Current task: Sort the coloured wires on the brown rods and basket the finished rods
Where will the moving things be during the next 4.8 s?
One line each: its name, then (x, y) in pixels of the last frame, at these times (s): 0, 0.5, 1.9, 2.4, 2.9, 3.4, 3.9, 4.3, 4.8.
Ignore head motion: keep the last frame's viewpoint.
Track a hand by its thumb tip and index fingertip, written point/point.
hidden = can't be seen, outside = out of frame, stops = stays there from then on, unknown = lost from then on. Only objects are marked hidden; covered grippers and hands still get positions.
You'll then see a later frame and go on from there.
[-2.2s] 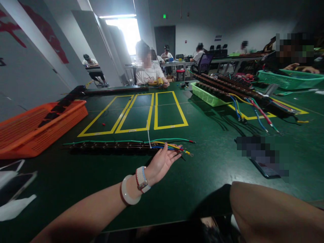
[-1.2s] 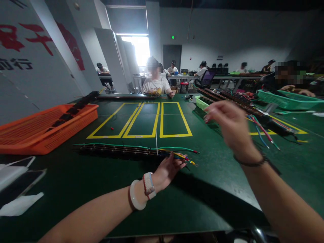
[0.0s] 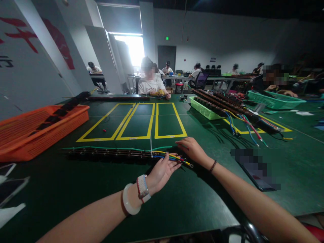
left hand: (170, 152)/(175, 155) (170, 153)/(176, 155) (169, 153)/(176, 158) (168, 152)/(176, 157) (175, 155)/(182, 167) (177, 157)/(183, 166) (181, 161)/(186, 168) (177, 157)/(185, 163) (167, 152)/(172, 154)
right hand: (179, 148)/(177, 147) (180, 152)/(180, 153) (182, 154)/(182, 154) (180, 162)/(176, 155) (179, 159)/(176, 158) (178, 156)/(175, 153) (172, 159)/(169, 145) (171, 155)/(175, 155) (172, 157)/(172, 158)

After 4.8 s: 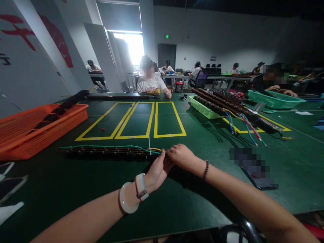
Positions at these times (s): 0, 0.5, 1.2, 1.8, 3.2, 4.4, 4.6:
right hand: (170, 156)/(171, 157) (171, 159)/(169, 156) (174, 157)/(176, 156) (175, 145)/(175, 145) (176, 163)/(176, 159) (178, 149)/(180, 149) (179, 157)/(181, 153)

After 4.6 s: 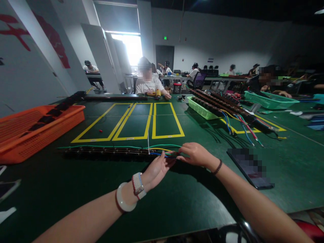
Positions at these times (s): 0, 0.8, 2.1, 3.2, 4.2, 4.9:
left hand: (166, 152)/(173, 152) (165, 151)/(171, 156) (169, 152)/(178, 168) (169, 153)/(177, 167) (165, 152)/(169, 153) (167, 153)/(170, 154)
right hand: (177, 158)/(179, 154) (178, 156)/(179, 157) (174, 163)/(176, 164) (168, 155)/(170, 153) (167, 156)/(169, 157) (172, 155)/(177, 155)

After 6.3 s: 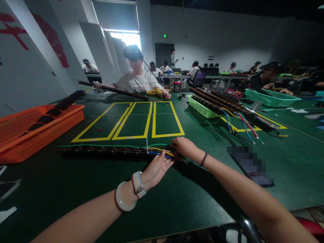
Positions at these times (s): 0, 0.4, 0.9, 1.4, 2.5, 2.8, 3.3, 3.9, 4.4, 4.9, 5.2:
right hand: (173, 145)/(174, 147) (175, 148)/(175, 148) (171, 152)/(179, 152) (175, 145)/(179, 147) (176, 152)/(181, 153) (178, 159)/(185, 161) (177, 148)/(179, 146) (176, 161)/(184, 160) (182, 146)/(182, 146) (179, 154)/(180, 152) (173, 160)/(174, 156)

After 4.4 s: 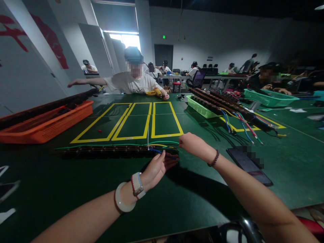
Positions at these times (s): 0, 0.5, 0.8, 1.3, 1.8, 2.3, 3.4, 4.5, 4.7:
left hand: (167, 151)/(171, 151) (165, 151)/(169, 154) (165, 151)/(168, 154) (170, 154)/(175, 162) (172, 158)/(178, 168) (172, 156)/(178, 168) (168, 152)/(176, 154) (166, 153)/(168, 153) (166, 152)/(170, 152)
right hand: (181, 146)/(182, 146) (178, 154)/(179, 152) (172, 160)/(173, 156) (176, 153)/(171, 156) (175, 156)/(175, 159) (176, 139)/(173, 138) (169, 152)/(174, 153) (169, 151)/(173, 151) (173, 157)/(177, 154)

